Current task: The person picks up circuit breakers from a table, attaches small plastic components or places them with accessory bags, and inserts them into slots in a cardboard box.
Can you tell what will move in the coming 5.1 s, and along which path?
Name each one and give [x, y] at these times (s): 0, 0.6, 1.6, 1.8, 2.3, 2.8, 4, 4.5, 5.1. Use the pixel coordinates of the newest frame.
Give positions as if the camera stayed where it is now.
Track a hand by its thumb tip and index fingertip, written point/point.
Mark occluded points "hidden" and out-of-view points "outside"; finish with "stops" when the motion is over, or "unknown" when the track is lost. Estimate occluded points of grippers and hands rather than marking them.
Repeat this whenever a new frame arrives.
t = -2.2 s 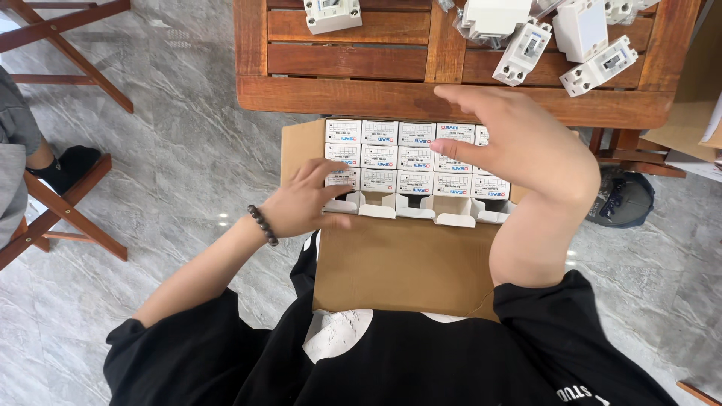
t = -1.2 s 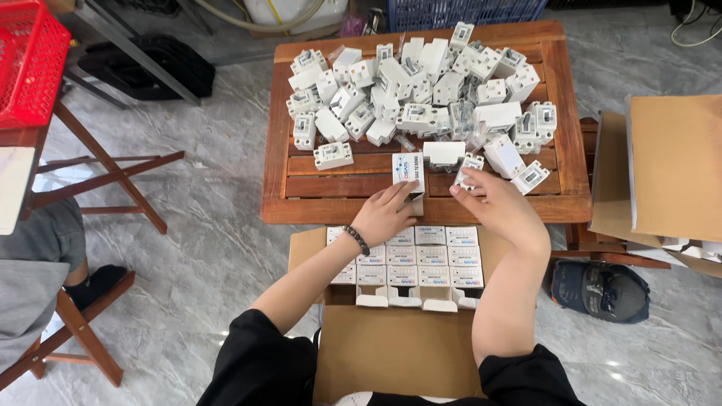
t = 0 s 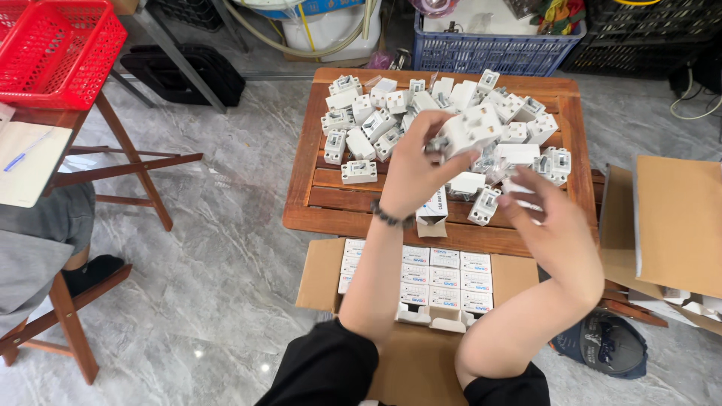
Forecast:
white circuit breaker with gray switch: [470, 130] [459, 192] [457, 190] [456, 193] [482, 193] [469, 199] [478, 208] [483, 213] [471, 200]
left hand: [475, 161]/[457, 128] [463, 212]/[452, 162] [484, 202]/[453, 171] [471, 192]/[448, 174] [439, 198]/[476, 174] [475, 207]/[463, 174] [446, 195]/[475, 190] [476, 232]/[479, 172] [464, 222]/[451, 179]
right hand: [491, 204]/[504, 176] [471, 218]/[491, 175] [459, 194]/[465, 171] [449, 201]/[455, 174] [448, 193]/[479, 173] [525, 222]/[469, 184] [471, 210]/[471, 202] [487, 210]/[508, 208] [469, 221]/[493, 182]

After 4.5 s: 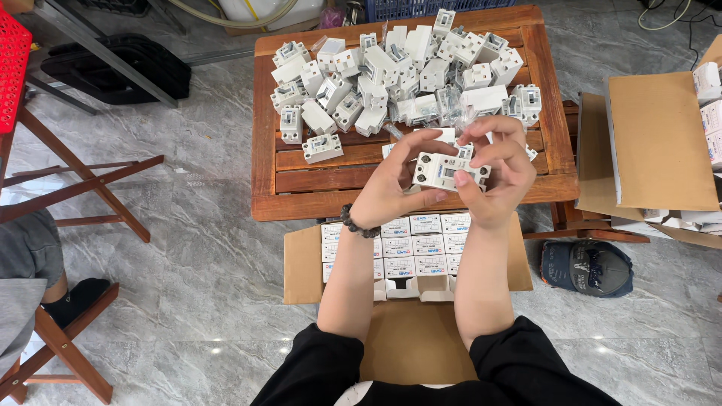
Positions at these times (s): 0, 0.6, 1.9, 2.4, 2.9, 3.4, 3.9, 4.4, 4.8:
white circuit breaker with gray switch: [450, 173] [436, 161] [420, 156] [425, 155] [419, 155] [420, 154] [414, 159] stops
left hand: [446, 194]/[439, 129] [433, 186]/[412, 141] [424, 174]/[401, 135] [425, 175]/[411, 142] [428, 177]/[420, 138] [426, 175]/[392, 111] [423, 175]/[398, 132] [416, 179]/[391, 145] [412, 179]/[389, 147]
right hand: [453, 169]/[474, 163] [436, 184]/[456, 138] [444, 168]/[456, 126] [429, 179]/[452, 129] [417, 175]/[432, 132] [433, 168]/[448, 127] [439, 174]/[448, 129] [445, 172]/[441, 127] [445, 164]/[434, 125]

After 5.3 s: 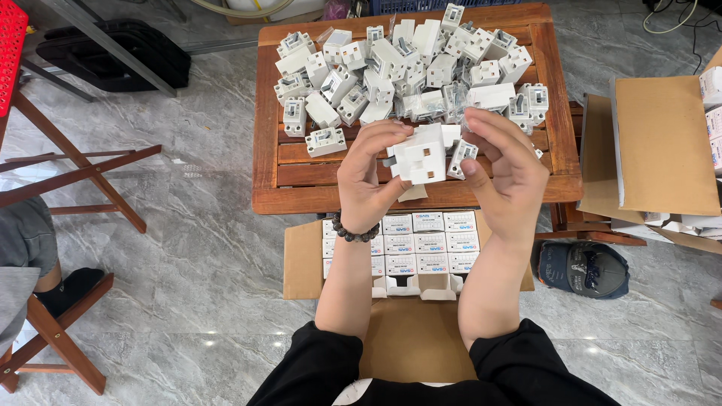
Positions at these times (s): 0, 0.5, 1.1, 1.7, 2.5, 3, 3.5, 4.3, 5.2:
white circuit breaker with gray switch: [419, 155] [434, 154] [427, 151] [425, 152] [446, 150] [444, 151] [441, 152] [434, 151] [441, 148]
left hand: [422, 175]/[403, 137] [427, 171]/[412, 134] [428, 169]/[410, 126] [427, 177]/[379, 110] [426, 189]/[403, 127] [416, 184]/[409, 150] [409, 180]/[398, 145] [398, 164]/[390, 133] [399, 155]/[402, 122]
right hand: [459, 158]/[468, 123] [443, 176]/[463, 128] [448, 164]/[460, 122] [456, 173]/[464, 134] [486, 162]/[490, 127] [489, 166]/[489, 134] [473, 167]/[481, 130] [464, 177]/[480, 139] [465, 166]/[481, 129]

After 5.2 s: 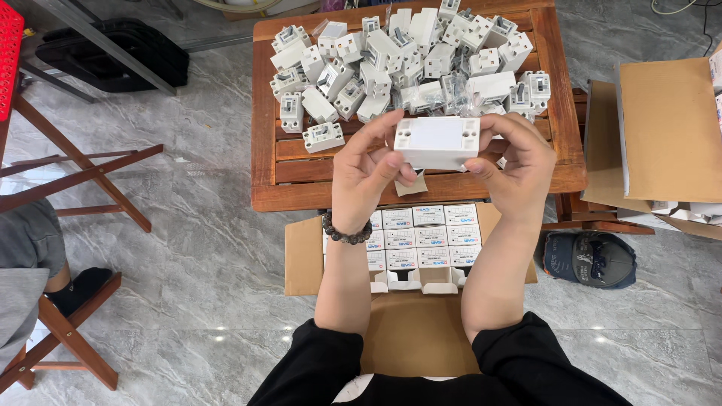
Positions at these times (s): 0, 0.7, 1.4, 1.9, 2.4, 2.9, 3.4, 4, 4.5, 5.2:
small white printed cardboard box: [410, 177] [410, 177] [410, 177] [410, 177] [405, 161] [402, 163] [403, 180] [402, 179] [403, 179] [397, 165]
white circuit breaker with gray switch: [437, 142] [443, 152] [438, 158] [426, 149] [395, 117] [406, 124] [426, 142] [416, 144] [411, 145] [386, 141]
left hand: [393, 151]/[396, 116] [406, 163]/[401, 127] [413, 170]/[407, 141] [411, 164]/[407, 122] [387, 128]/[380, 108] [401, 133]/[392, 111] [412, 137]/[420, 127] [404, 133]/[409, 129] [407, 135]/[402, 133] [389, 146]/[375, 123]
right hand: [461, 160]/[478, 121] [483, 154]/[465, 138] [491, 142]/[453, 166] [463, 131]/[461, 177] [411, 168]/[410, 141] [410, 165]/[401, 144] [409, 159]/[412, 149] [397, 160]/[408, 148] [394, 157]/[406, 147] [416, 155]/[405, 156]

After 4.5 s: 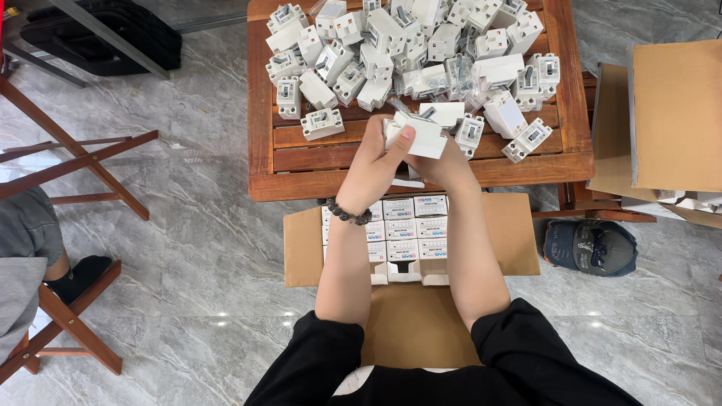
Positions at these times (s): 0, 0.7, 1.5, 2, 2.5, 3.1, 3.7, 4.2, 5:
small white printed cardboard box: [406, 170] [401, 155] [398, 152] [405, 141] [412, 145] stops
white circuit breaker with gray switch: [415, 135] [388, 131] [390, 140] [394, 137] [398, 144] [398, 144] hidden hidden hidden
small clear bag of screws: hidden hidden hidden hidden [404, 73] [427, 106] [438, 137] [453, 131] [465, 132]
left hand: [411, 124]/[405, 122] [391, 135]/[376, 111] [387, 149]/[395, 138] [309, 116]/[312, 103] [405, 95]/[407, 103] [419, 105]/[425, 94] [430, 137]/[431, 129] [438, 148]/[424, 112] [448, 148]/[429, 108]
right hand: [396, 147]/[409, 136] [419, 144]/[407, 146] [403, 162]/[410, 133] [418, 140]/[427, 115] [428, 138]/[433, 119] [474, 97]/[444, 84] [488, 89]/[408, 67] [480, 93]/[462, 52] [498, 96]/[483, 52]

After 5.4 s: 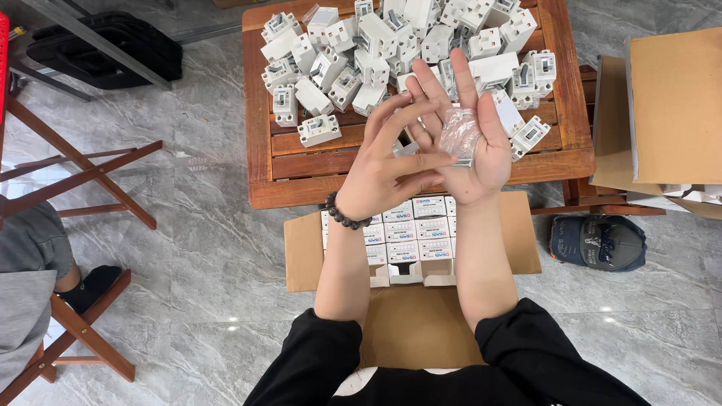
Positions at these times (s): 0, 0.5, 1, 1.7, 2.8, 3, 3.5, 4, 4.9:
small clear bag of screws: [459, 138] [454, 140] [449, 142] [452, 139] [442, 139] [440, 137] [438, 139] [433, 145] [403, 130]
left hand: [443, 172]/[452, 158] [437, 157]/[450, 153] [433, 168]/[442, 161] [431, 154]/[432, 152] [429, 149]/[434, 139] [429, 148]/[433, 137] [427, 144]/[431, 138] [420, 148]/[425, 144] [404, 137]/[393, 112]
right hand: [487, 93]/[459, 54] [479, 94]/[445, 56] [466, 95]/[426, 65] [477, 99]/[444, 59] [470, 109]/[437, 65] [467, 111]/[433, 67] [457, 110]/[421, 71] [449, 116]/[409, 78] [420, 119]/[416, 113]

